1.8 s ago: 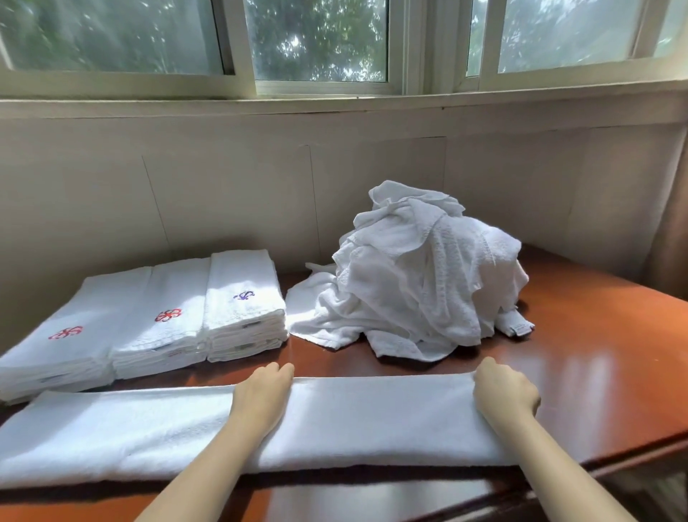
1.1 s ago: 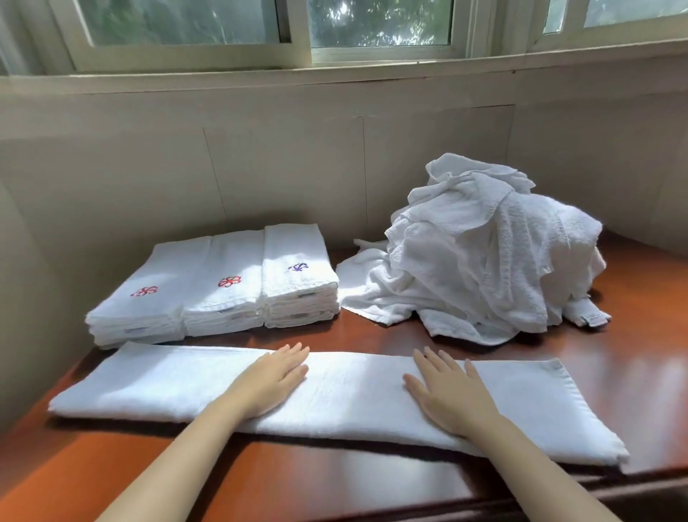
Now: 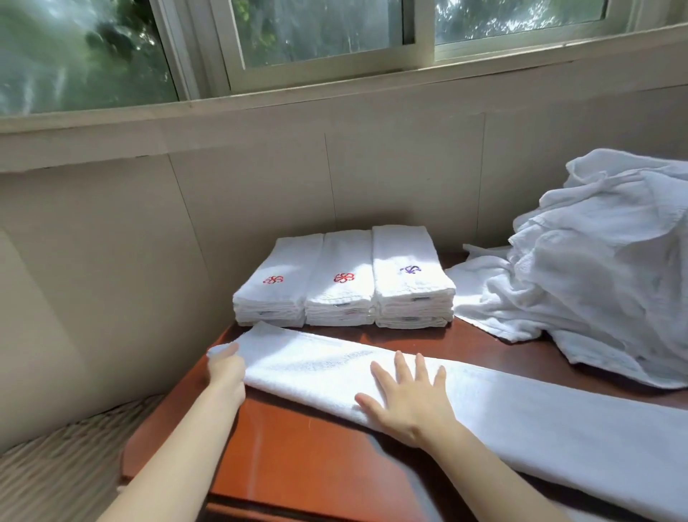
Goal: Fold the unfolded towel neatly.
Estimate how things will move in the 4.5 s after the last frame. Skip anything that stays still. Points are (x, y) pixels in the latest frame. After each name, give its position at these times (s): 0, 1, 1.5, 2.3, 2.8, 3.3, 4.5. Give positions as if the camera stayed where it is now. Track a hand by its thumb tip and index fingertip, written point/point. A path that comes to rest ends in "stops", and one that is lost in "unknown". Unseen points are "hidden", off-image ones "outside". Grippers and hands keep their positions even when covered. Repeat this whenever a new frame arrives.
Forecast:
white towel with bold red flower logo: (462, 409) (492, 427) (538, 408) (578, 438) (581, 432) (583, 431) (548, 443)
left hand: (241, 356)/(239, 345) (500, 447)/(492, 374) (415, 368)/(434, 350) (467, 381)/(456, 356) (494, 424)/(460, 407) (485, 423)/(429, 387) (459, 397)/(443, 355)
right hand: (359, 394)/(374, 358) (478, 382)/(491, 384) (623, 359)/(625, 347) outside outside outside (567, 393)/(527, 351)

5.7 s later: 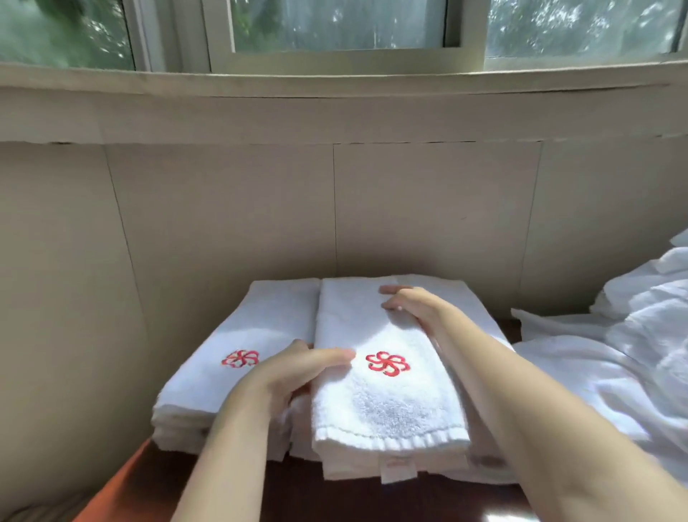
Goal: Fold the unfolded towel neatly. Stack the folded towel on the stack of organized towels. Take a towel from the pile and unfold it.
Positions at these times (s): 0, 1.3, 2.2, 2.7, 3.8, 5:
white towel with bold red flower logo: (382, 350) (358, 326) stops
left hand: (361, 360)/(340, 367) (337, 415)/(334, 374) outside outside outside outside
right hand: (384, 305)/(377, 292) (387, 417)/(376, 373) outside outside outside outside

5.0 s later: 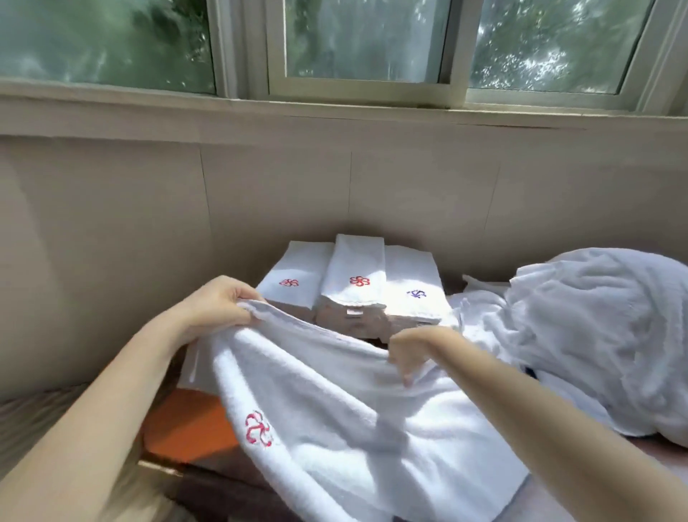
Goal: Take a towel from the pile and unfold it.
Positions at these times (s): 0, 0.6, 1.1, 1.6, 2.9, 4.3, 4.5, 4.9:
white towel with thin red flower logo: (360, 420) (386, 263) (408, 426) (442, 489) (400, 431) (422, 471) (415, 470) (424, 456)
left hand: (247, 320)/(271, 319) (236, 158)/(245, 155) (330, 417)/(317, 406) (342, 420)/(329, 445) (288, 351)/(281, 352) (261, 400)/(271, 395) (405, 408)/(406, 417) (535, 406)/(508, 385)
right hand: (405, 382)/(413, 372) (619, 182)/(623, 183) (563, 427)/(540, 422) (537, 488)/outside (482, 379)/(483, 371) (521, 454)/(509, 423) (576, 463)/(571, 441) (589, 455)/(583, 481)

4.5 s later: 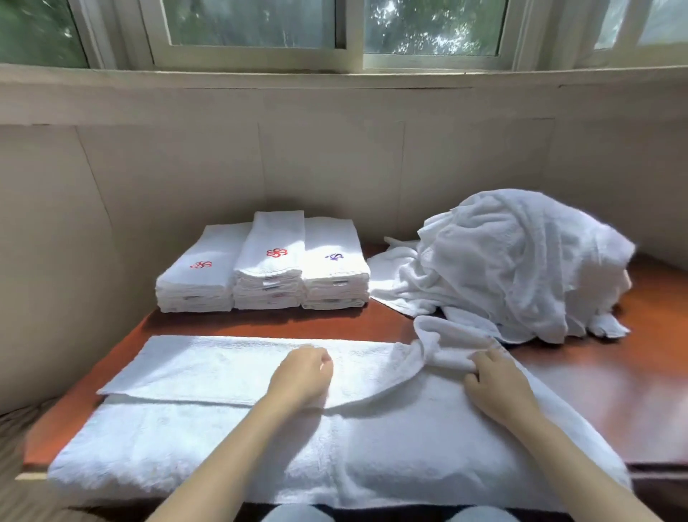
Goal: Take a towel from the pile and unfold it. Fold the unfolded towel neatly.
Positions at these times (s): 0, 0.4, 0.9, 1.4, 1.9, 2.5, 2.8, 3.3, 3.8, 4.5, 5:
white towel with thin red flower logo: (339, 414) (347, 400) (337, 397) (358, 399) (369, 403) (367, 400) (374, 402) (363, 405) (368, 408) (357, 412) (338, 384)
left hand: (323, 359)/(327, 369) (441, 335)/(420, 323) (481, 359)/(487, 363) (415, 371)/(401, 339) (417, 374)/(402, 339) (442, 422)/(423, 345) (436, 435)/(417, 350) (374, 361)/(354, 332) (200, 343)/(176, 332) (129, 461)/(147, 434) (113, 380)/(138, 374)
right hand: (475, 375)/(472, 359) (482, 365)/(482, 389) (513, 326)/(511, 350) (577, 363)/(547, 336) (551, 316)/(550, 304) (550, 354)/(539, 328) (553, 357)/(544, 336) (431, 348)/(431, 323) (410, 353)/(421, 334) (273, 497)/(232, 444) (352, 394)/(338, 387)

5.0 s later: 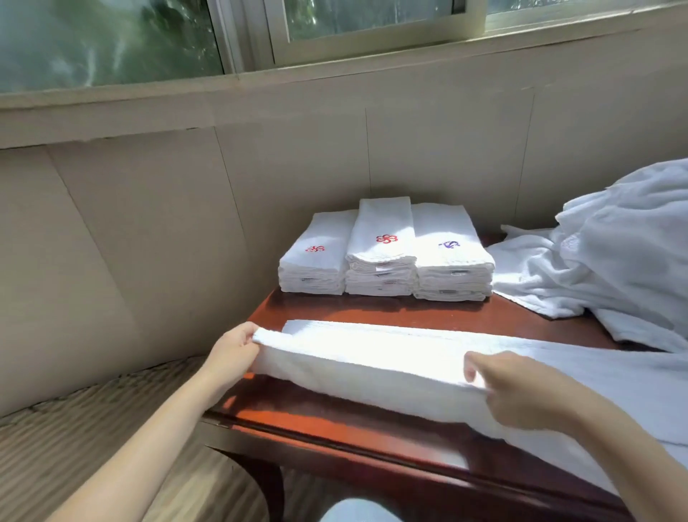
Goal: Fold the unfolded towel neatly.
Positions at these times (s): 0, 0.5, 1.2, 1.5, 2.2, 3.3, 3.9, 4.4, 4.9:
white towel with thin red flower logo: (468, 382) (459, 359) (474, 363) (475, 365) (497, 379) (496, 378) (533, 384) (528, 382) (604, 399)
left hand: (249, 348)/(269, 345) (272, 331)/(271, 338) (416, 334)/(411, 327) (509, 345)/(508, 339) (540, 363)/(536, 351) (551, 374)/(534, 341) (307, 332)/(279, 327) (322, 309)/(324, 291) (534, 325)/(553, 330)
right hand: (487, 396)/(469, 386) (458, 319)/(476, 333) (475, 323)/(503, 326) (594, 359)/(623, 362) outside (610, 384)/(612, 359) (458, 374)/(460, 344) (460, 367)/(461, 350) (557, 365)/(553, 356)

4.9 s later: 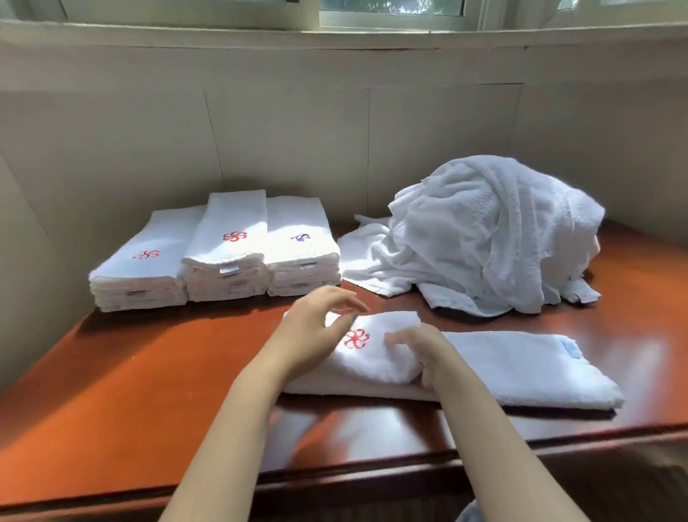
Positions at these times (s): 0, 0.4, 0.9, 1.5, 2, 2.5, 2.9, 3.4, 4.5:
white towel with thin red flower logo: (414, 364) (441, 341) (470, 363) (468, 365) (466, 364) (445, 382) (435, 371) (201, 225) (173, 236)
left hand: (354, 310)/(369, 312) (349, 340)/(343, 309) (386, 336)/(358, 303) (390, 345)/(347, 318) (392, 376)/(361, 317) (345, 315)/(293, 311) (371, 338)/(364, 300) (158, 161)/(146, 119) (134, 242)/(138, 254)
right hand: (385, 340)/(384, 332) (517, 319)/(501, 297) (582, 347)/(569, 351) (583, 347)/(575, 322) (467, 358)/(470, 330) (461, 356)/(477, 355) (417, 323)/(389, 297) (232, 190)/(209, 161) (197, 212)/(192, 202)

